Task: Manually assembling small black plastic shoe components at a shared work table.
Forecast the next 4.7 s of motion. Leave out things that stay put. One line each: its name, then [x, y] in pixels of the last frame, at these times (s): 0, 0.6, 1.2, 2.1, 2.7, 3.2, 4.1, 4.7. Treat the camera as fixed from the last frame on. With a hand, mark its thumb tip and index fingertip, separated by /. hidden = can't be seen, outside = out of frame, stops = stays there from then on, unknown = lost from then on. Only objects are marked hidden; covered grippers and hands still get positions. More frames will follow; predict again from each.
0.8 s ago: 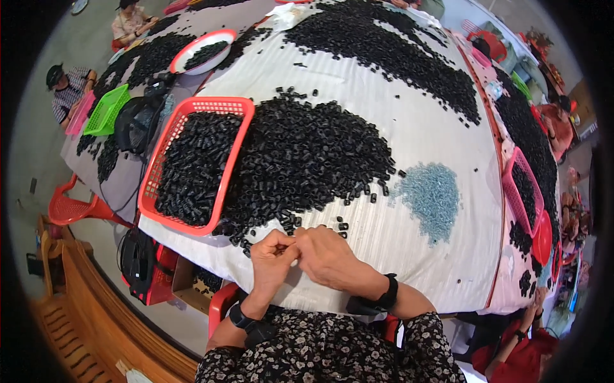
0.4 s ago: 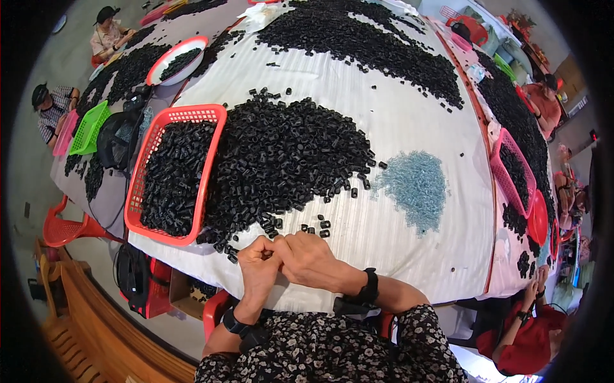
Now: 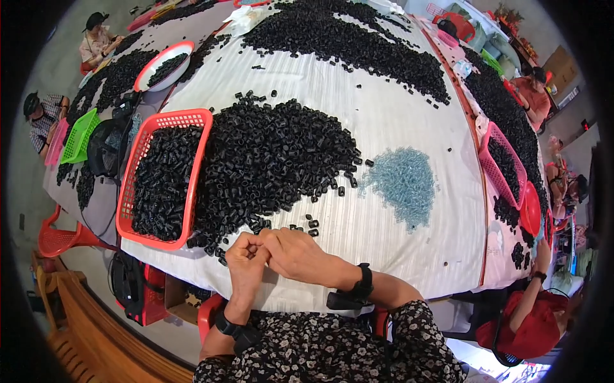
small black plastic shoe component: [230, 243] [191, 219] hidden hidden hidden hidden hidden hidden
small black plastic shoe component: hidden hidden [249, 243] [253, 231] [265, 242] [263, 253] [271, 254] [268, 250]
tiny pale blue insert: hidden hidden hidden [272, 226] [270, 241] hidden hidden hidden
left hand: [266, 244]/[265, 243] [190, 224]/[186, 218] [245, 244]/[243, 238] [252, 238]/[251, 228] [260, 244]/[260, 239] [261, 256]/[259, 251] [267, 256]/[265, 252] [264, 252]/[264, 250]
right hand: [276, 253]/[268, 239] [361, 194]/[363, 193] [355, 197]/[355, 192] [277, 226]/[276, 219] [272, 241]/[270, 236] [270, 255]/[274, 252] [316, 197]/[317, 194] [311, 205]/[307, 198]

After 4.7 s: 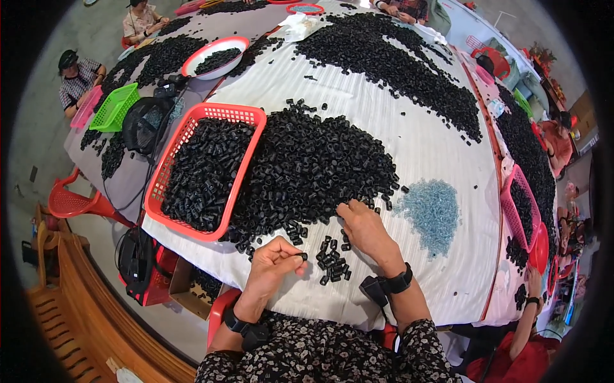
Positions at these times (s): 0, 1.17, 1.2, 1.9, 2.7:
small black plastic shoe component: [303, 256] [306, 251] [305, 251] [300, 248] [295, 245]
left hand: [299, 257]/[299, 255] [302, 253]/[301, 250] [302, 253]/[301, 250] [303, 255]/[298, 259] [294, 250]/[298, 238]
right hand: [348, 220]/[345, 213] [318, 249]/[314, 245] [318, 249]/[314, 246] [305, 265]/[301, 250] [373, 224]/[374, 216]

